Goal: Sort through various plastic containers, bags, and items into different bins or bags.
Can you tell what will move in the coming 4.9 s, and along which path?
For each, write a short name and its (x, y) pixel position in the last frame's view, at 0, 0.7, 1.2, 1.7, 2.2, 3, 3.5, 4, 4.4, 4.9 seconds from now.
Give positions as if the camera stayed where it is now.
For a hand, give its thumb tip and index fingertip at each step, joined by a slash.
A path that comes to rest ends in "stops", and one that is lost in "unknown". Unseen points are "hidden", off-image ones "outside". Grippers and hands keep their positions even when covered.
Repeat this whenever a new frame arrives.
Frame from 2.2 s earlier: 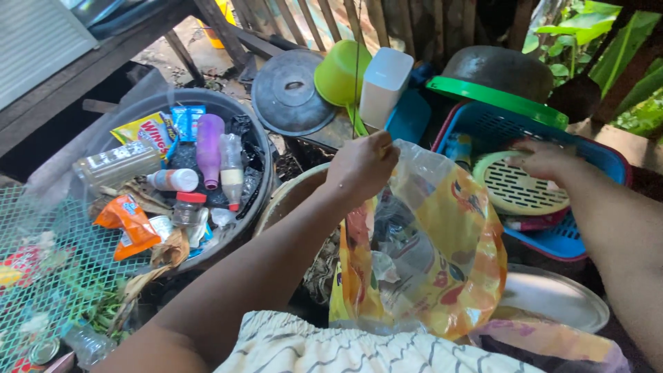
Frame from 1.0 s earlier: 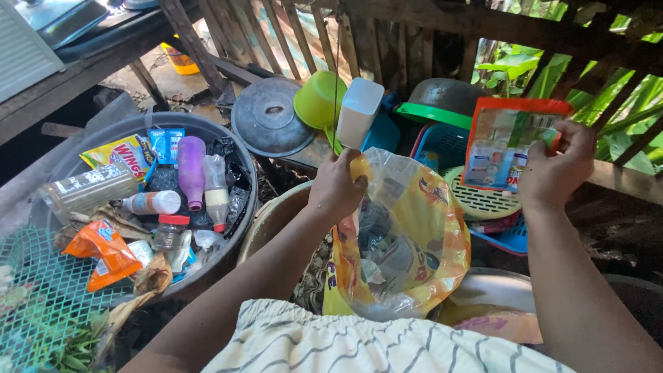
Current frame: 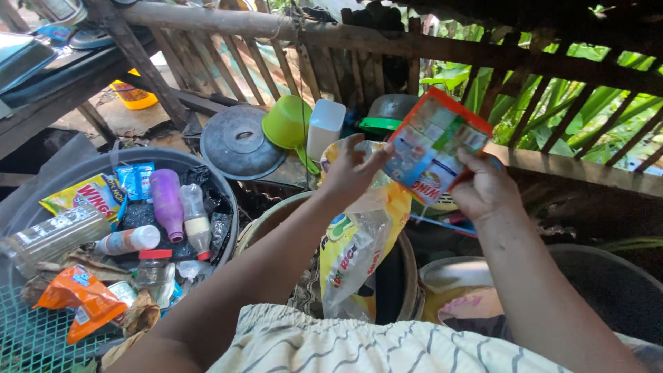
yellow and clear plastic rice bag: (363, 228) (360, 237) (358, 242) (364, 232) (371, 228) (355, 224) (317, 230) (305, 239) (298, 240) (340, 204)
orange-edged detergent pouch: (435, 145) (395, 123) (356, 146) (363, 194) (368, 191) (327, 214) stops
small clear bottle with blue cap: (385, 160) (385, 160) (385, 160) (385, 160) (385, 160) (385, 160) (385, 160) (381, 176) (370, 174) hidden
left hand: (390, 152)/(363, 137) (353, 158)/(332, 137) (345, 209)/(334, 189) (346, 232)/(325, 193) (347, 223)/(332, 178) (327, 212)/(322, 188) (270, 222)/(270, 204) (249, 236)/(250, 207) (247, 240)/(252, 217) (292, 190)/(293, 166)
right hand: (464, 148)/(460, 135) (394, 154)/(395, 146) (373, 172)/(379, 154) (388, 221)/(397, 178) (394, 210)/(393, 192) (439, 178)/(436, 171) (454, 191)/(455, 188) (390, 195)/(393, 200) (385, 192)/(390, 194) (390, 165)/(401, 166)

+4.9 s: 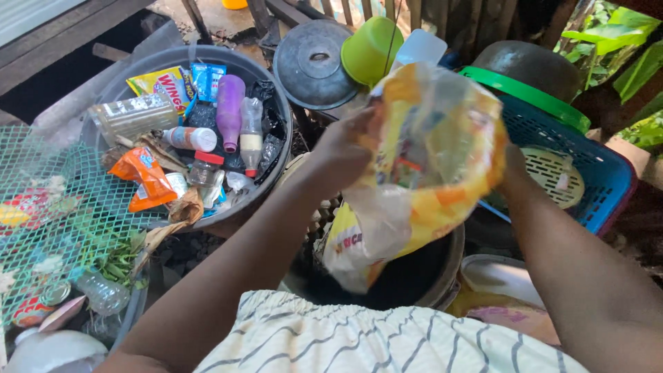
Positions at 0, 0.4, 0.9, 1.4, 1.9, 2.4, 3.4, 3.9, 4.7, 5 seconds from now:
yellow and clear plastic rice bag: (420, 171) (437, 187) (426, 204) (424, 216) (443, 212) (426, 214) (429, 224) (387, 211) (385, 230) (378, 216)
left hand: (371, 140)/(379, 114) (390, 202)/(407, 147) (379, 207)/(386, 155) (367, 196)/(364, 156) (401, 215)/(388, 152) (387, 222)/(373, 154) (381, 214)/(375, 161) (362, 213)/(370, 180) (349, 208)/(358, 183) (342, 193)/(353, 167)
right hand: (486, 139)/(497, 143) (536, 143)/(516, 153) (481, 220)/(512, 151) (498, 206)/(514, 161) (433, 192)/(440, 148) (441, 218)/(429, 152) (414, 272)/(412, 254) (355, 254)/(366, 224) (351, 260)/(368, 265) (350, 255)/(363, 245)

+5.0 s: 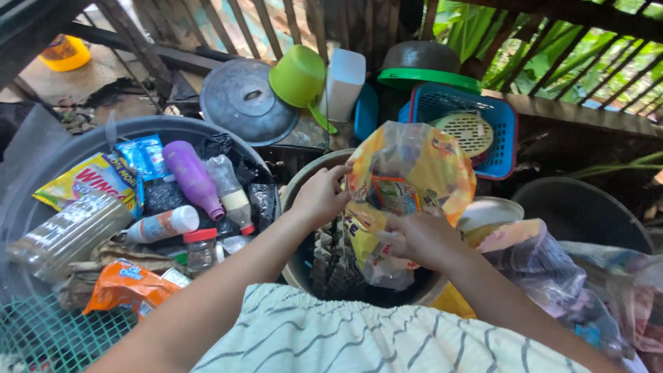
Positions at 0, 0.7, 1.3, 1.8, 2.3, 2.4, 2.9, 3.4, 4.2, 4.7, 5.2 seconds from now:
yellow and clear plastic rice bag: (406, 199) (401, 185) (404, 196) (400, 198) (414, 220) (414, 220) (414, 220) (414, 220) (409, 211) (410, 206) (404, 192)
orange snack wrapper: (127, 288) (127, 288) (159, 275) (270, 137) (391, 170) (396, 173) (406, 155) (403, 159) (439, 175) (427, 172) (379, 194)
left hand: (347, 196)/(346, 171) (162, 230)/(120, 227) (164, 245)/(126, 244) (243, 108)/(243, 117) (360, 166)/(369, 167) (369, 171)/(376, 170) (391, 161)/(391, 157) (389, 157)/(392, 151) (381, 210)/(370, 193) (373, 210)/(362, 188) (366, 199)/(357, 181)
right hand: (382, 244)/(385, 233) (374, 222)/(373, 203) (379, 235)/(385, 227) (375, 240)/(382, 234) (396, 190)/(402, 177) (408, 181)/(409, 177) (425, 177)/(419, 171) (421, 177)/(413, 174) (452, 189)/(461, 189) (437, 188)/(451, 191) (376, 228)/(398, 198)

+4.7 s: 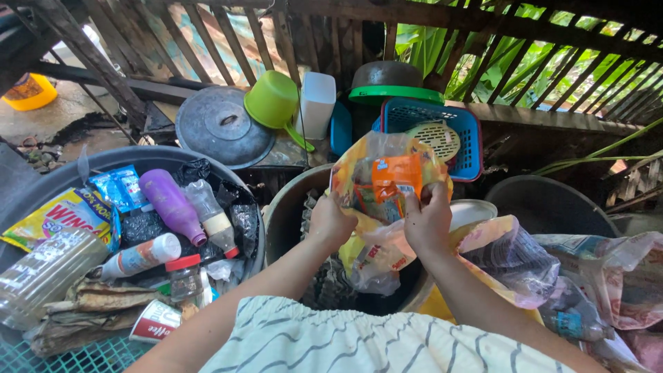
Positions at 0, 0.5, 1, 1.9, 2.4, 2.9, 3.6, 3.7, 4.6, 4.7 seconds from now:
yellow and clear plastic rice bag: (385, 212) (377, 200) (374, 203) (366, 205) (371, 207) (369, 206) (388, 224) stops
orange snack wrapper: (398, 178) (355, 201) stops
long dried brown leaf: (196, 325) (196, 325) (196, 325) (194, 317) (149, 217) (199, 190) (324, 143) (341, 135) (379, 187) (379, 187)
left hand: (352, 219)/(339, 199) (343, 209)/(334, 192) (257, 231)/(256, 221) (196, 323)/(194, 324) (175, 221)/(154, 206) (185, 182)/(187, 174) (298, 119)/(313, 131) (303, 120)/(324, 127) (360, 188)/(363, 188) (362, 186)/(364, 185)
right hand: (410, 193)/(423, 195) (355, 237)/(373, 205) (358, 234)/(356, 220) (353, 239)/(348, 227) (355, 235)/(357, 223) (350, 233)/(355, 215) (354, 234)/(366, 193) (357, 221)/(363, 195) (354, 223)/(360, 198) (358, 225)/(361, 207)

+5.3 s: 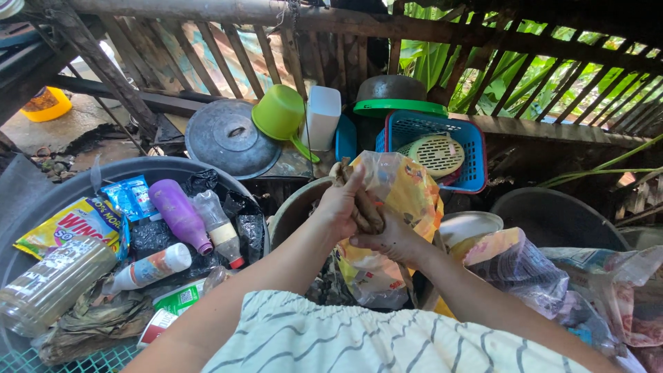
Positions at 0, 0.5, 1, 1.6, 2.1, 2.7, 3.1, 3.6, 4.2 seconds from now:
long dried brown leaf: (360, 205) (353, 197) (343, 206) (309, 215) (299, 226) (244, 236) (208, 248) stops
small white bottle with orange and blue label: (152, 267) (152, 267) (152, 267) (152, 267) (140, 273) (113, 207) (157, 198) (215, 207) (285, 244)
left hand: (359, 167)/(368, 177) (370, 154)/(349, 142) (352, 156)/(341, 153) (253, 173)/(248, 176) (189, 270)/(194, 258) (148, 207)/(104, 193) (121, 210)/(137, 203) (189, 228)/(213, 221) (272, 267)/(289, 250)
right hand: (351, 243)/(352, 210) (342, 228)/(343, 209) (324, 223)/(323, 208) (309, 246)/(306, 234) (294, 259)/(298, 253) (260, 259)/(256, 253) (252, 285)/(251, 257) (279, 254)/(274, 247) (289, 241)/(294, 232)

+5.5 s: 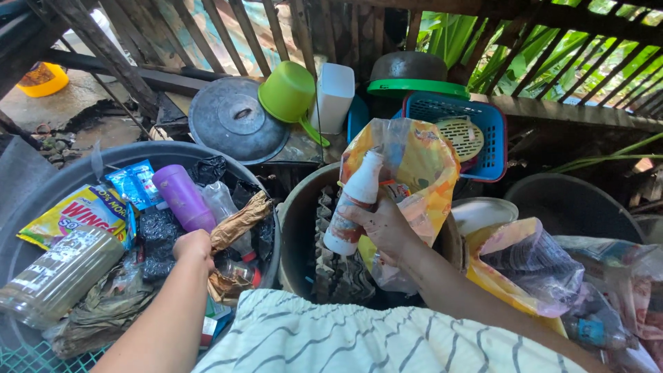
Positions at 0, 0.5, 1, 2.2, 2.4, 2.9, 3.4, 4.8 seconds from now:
yellow and clear plastic rice bag: (402, 192) (402, 192) (402, 192) (402, 192) (402, 192) (402, 192) (409, 205) (390, 184)
small white bottle with orange and blue label: (354, 203) (406, 171) (448, 214) (628, 360) (612, 344) (584, 338) stops
left hand: (202, 235)/(205, 237) (278, 192)/(267, 182) (379, 186)/(396, 206) (458, 249)/(459, 257) (449, 250)/(448, 254) (436, 228)/(435, 230) (421, 141)/(417, 136) (221, 221)/(221, 231)
right hand: (344, 209)/(349, 193) (376, 186)/(389, 150) (456, 211)/(450, 195) (640, 365)/outside (633, 348)/(632, 358) (589, 275)/(596, 277) (458, 153)/(458, 151) (368, 223)/(367, 219)

